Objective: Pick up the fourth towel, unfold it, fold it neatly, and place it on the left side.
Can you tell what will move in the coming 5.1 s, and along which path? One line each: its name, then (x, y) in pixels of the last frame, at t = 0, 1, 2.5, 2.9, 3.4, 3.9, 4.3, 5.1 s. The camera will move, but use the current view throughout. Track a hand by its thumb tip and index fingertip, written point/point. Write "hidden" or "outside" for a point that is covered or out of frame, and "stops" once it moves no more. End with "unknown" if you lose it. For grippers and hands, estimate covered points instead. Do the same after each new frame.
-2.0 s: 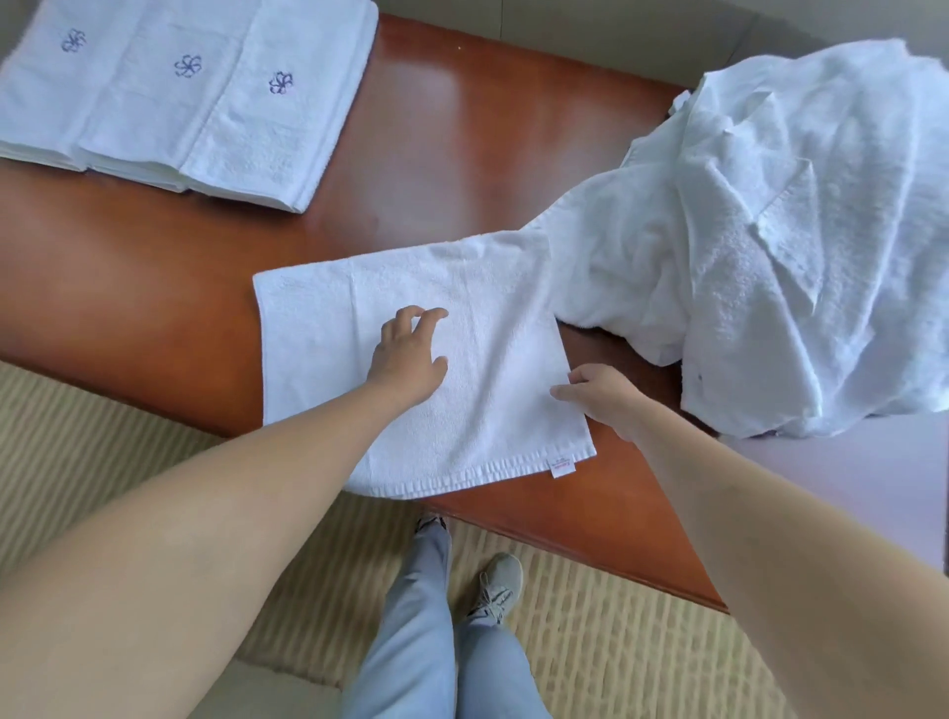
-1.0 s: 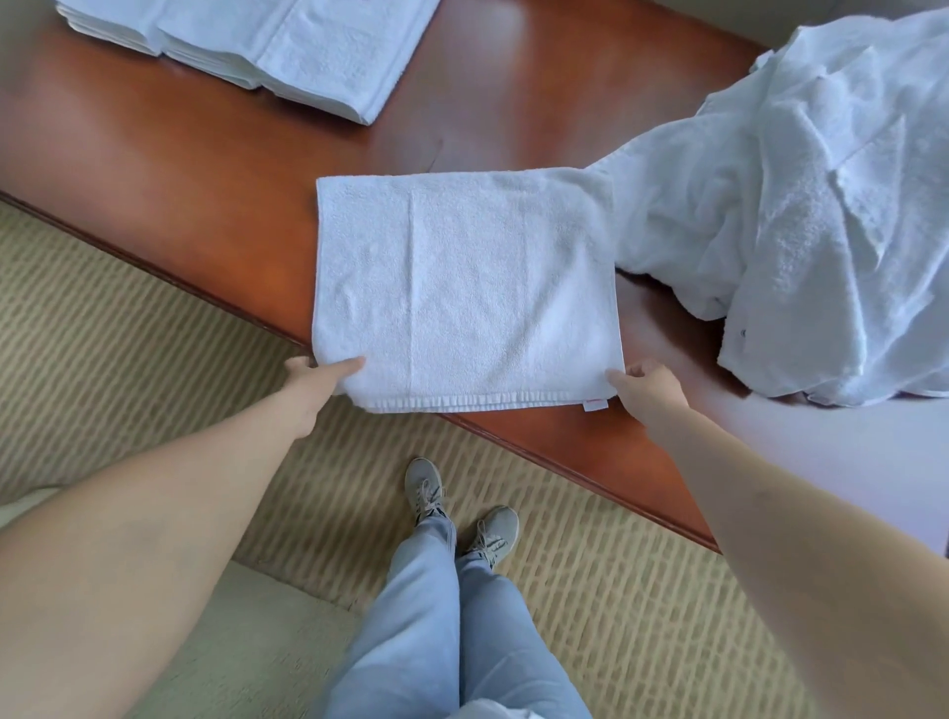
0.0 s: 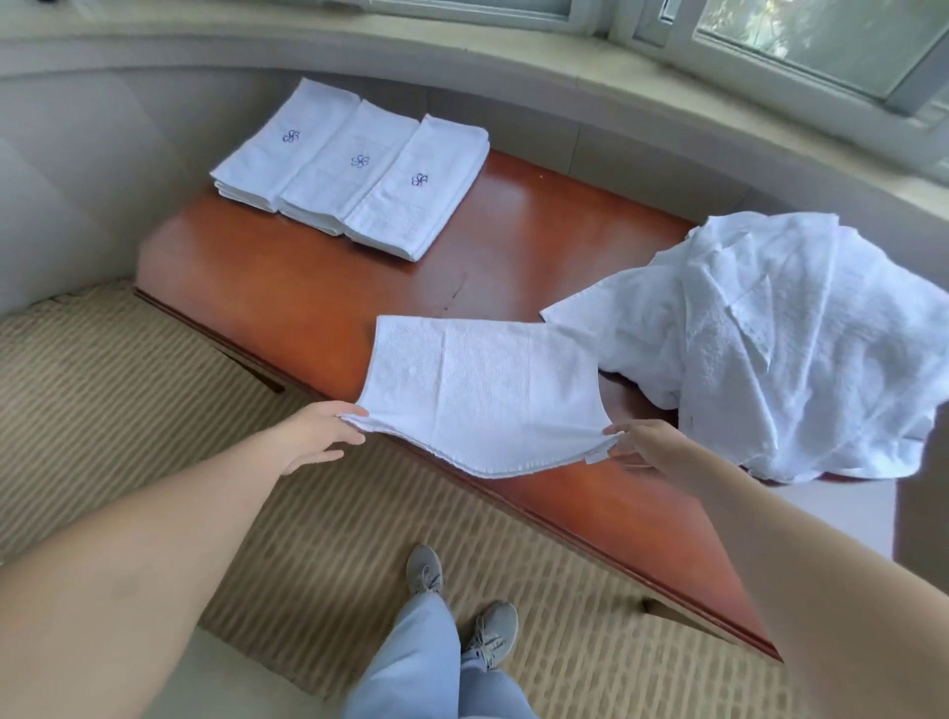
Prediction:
white towel with red flower: (485, 393) (485, 356) (485, 362) (487, 362) (507, 375) (499, 356) (491, 319) (325, 248)
left hand: (360, 440)/(368, 420) (392, 316)/(392, 317) (468, 360)/(470, 335) (432, 352)/(428, 331) (551, 342)/(558, 315) (575, 331)/(574, 321) (518, 262)/(529, 255) (267, 165)/(263, 134)
right hand: (621, 451)/(603, 438) (592, 327)/(587, 337) (490, 363)/(493, 340) (553, 369)/(559, 345) (590, 388)/(605, 391) (591, 387)/(602, 388) (591, 312)/(585, 312) (395, 138)/(379, 140)

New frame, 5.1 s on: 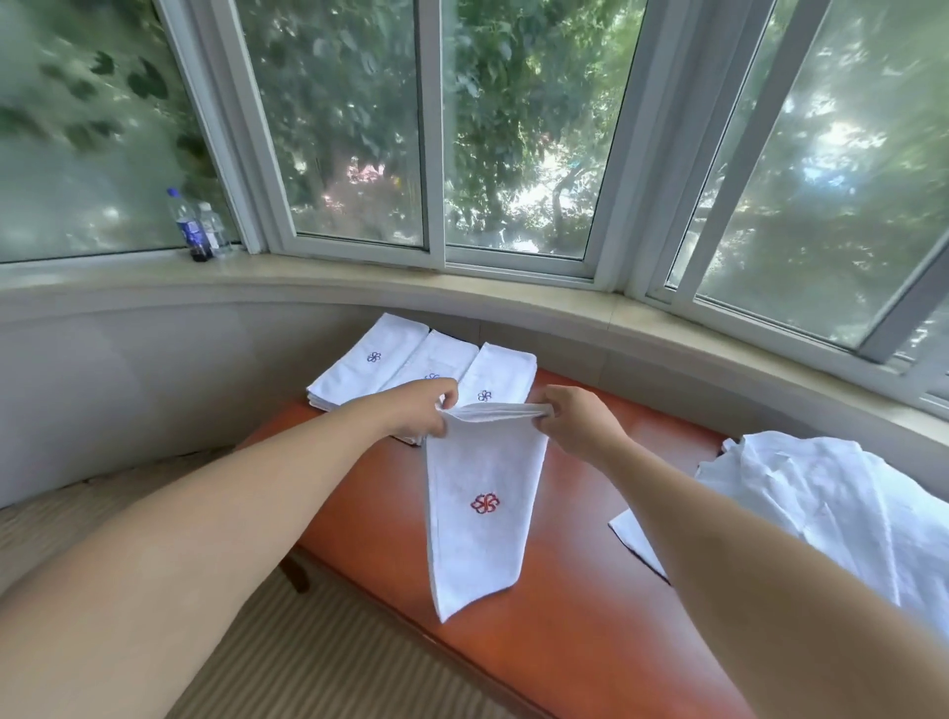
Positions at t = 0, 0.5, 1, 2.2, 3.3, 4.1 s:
white towel with red flower: (483, 501) (408, 430) (393, 401) (431, 368) (439, 363) (465, 358)
left hand: (438, 432)/(444, 413) (356, 385)/(370, 368) (345, 351)/(356, 355) (410, 353)/(404, 339) (409, 306)/(398, 307) (422, 291)/(416, 293)
right hand: (545, 419)/(530, 418) (461, 363)/(449, 361) (437, 330)/(425, 326) (449, 286)/(449, 288) (488, 300)/(479, 300) (514, 300)/(507, 299)

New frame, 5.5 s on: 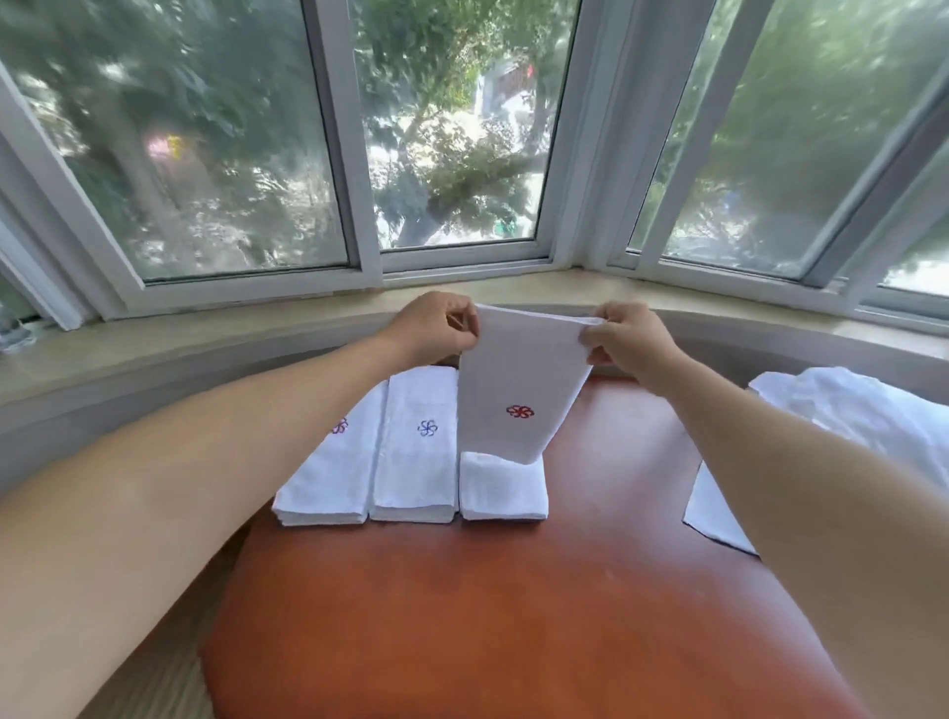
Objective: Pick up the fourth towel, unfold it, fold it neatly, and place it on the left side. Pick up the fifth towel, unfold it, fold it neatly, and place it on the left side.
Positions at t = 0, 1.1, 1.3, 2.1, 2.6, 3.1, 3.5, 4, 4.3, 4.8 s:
white towel with red flower: (516, 408) (500, 422) (501, 427) (500, 431) (504, 428) (503, 432) (501, 437) (502, 436) stops
left hand: (467, 342)/(475, 340) (465, 364)/(467, 360) (468, 368)/(468, 366) (483, 457)/(472, 454) (482, 479)/(467, 473) (477, 439)/(472, 445) (476, 391)/(474, 395) (472, 373)/(464, 371) (489, 421)/(491, 403) (500, 521)/(502, 490)
right hand: (586, 344)/(589, 342) (519, 357)/(519, 362) (521, 363)/(520, 366) (518, 472)/(518, 474) (532, 486)/(531, 485) (529, 455)/(528, 463) (517, 397)/(518, 408) (523, 381)/(523, 383) (522, 427)/(513, 408) (560, 546)/(557, 522)

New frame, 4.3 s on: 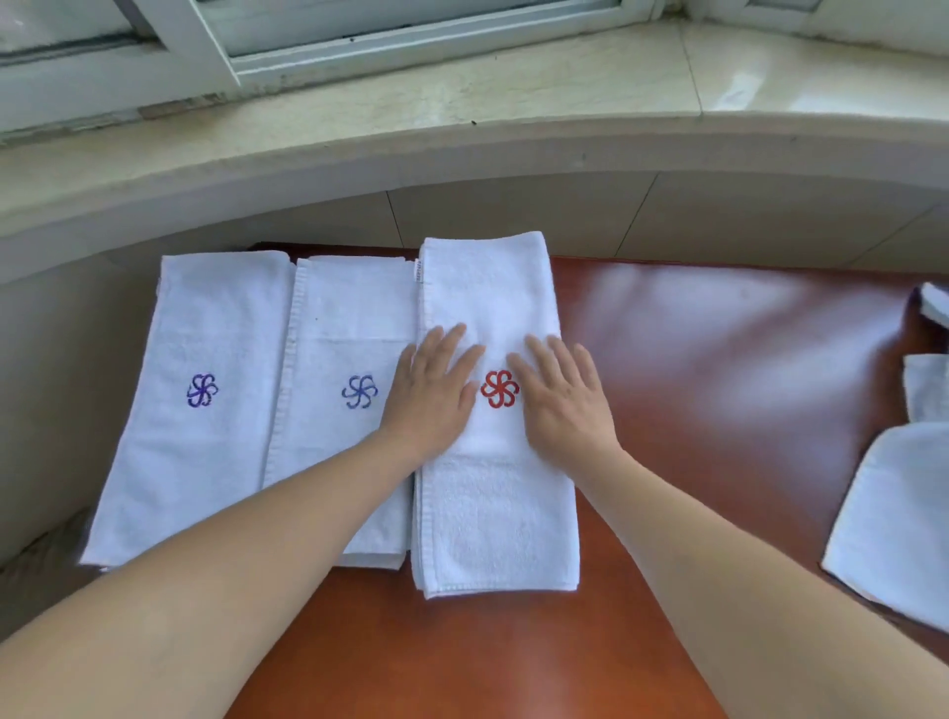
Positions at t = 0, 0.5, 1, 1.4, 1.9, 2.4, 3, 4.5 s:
left hand: (471, 381)/(476, 341) (464, 681)/(475, 587) outside unknown
right hand: (534, 392)/(518, 351) outside/(589, 642) outside unknown

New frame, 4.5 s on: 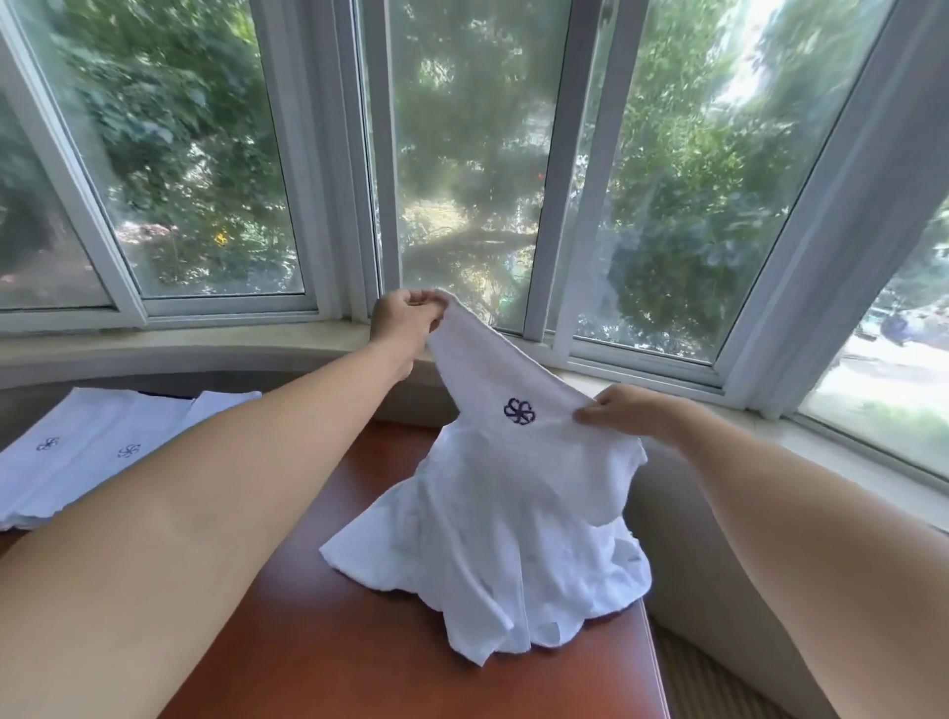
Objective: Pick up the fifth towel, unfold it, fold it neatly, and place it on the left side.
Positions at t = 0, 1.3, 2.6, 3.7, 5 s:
white towel with purple flower: (526, 460) (175, 436) (255, 528) (290, 618) (304, 643)
left hand: (444, 303)/(439, 303) outside outside (152, 537)/(153, 542) (214, 527)/(222, 504)
right hand: (577, 416)/(591, 428) (273, 272)/(287, 281) (329, 528)/(339, 528) (349, 497)/(347, 504) (365, 500)/(367, 487)

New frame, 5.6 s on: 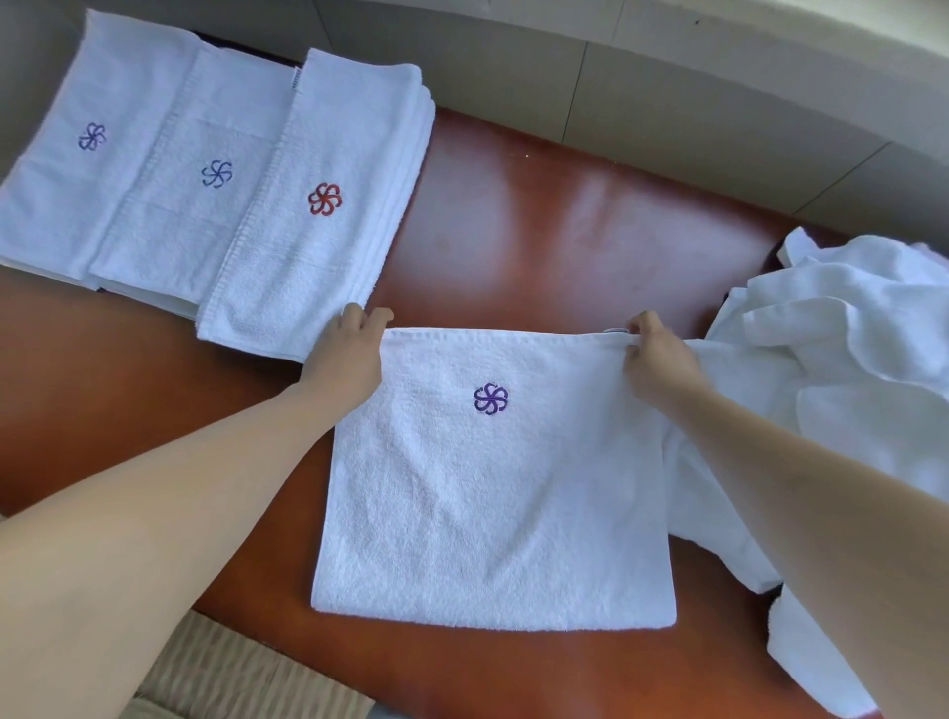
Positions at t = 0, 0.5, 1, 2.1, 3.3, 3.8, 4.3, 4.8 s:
white towel with purple flower: (498, 477) (496, 479) (495, 491) (472, 652) outside (424, 573) (436, 444) (434, 514)
left hand: (359, 355)/(382, 322) (433, 505)/(438, 420) (356, 569)/(316, 518) outside/(260, 711) outside (160, 436)/(167, 410) (259, 337)/(257, 327) (236, 492)/(244, 474)
right hand: (645, 353)/(633, 334) (568, 504)/(572, 425) (641, 602)/(684, 556) outside outside (722, 470)/(706, 472) (648, 347)/(634, 344) (642, 524)/(644, 513)

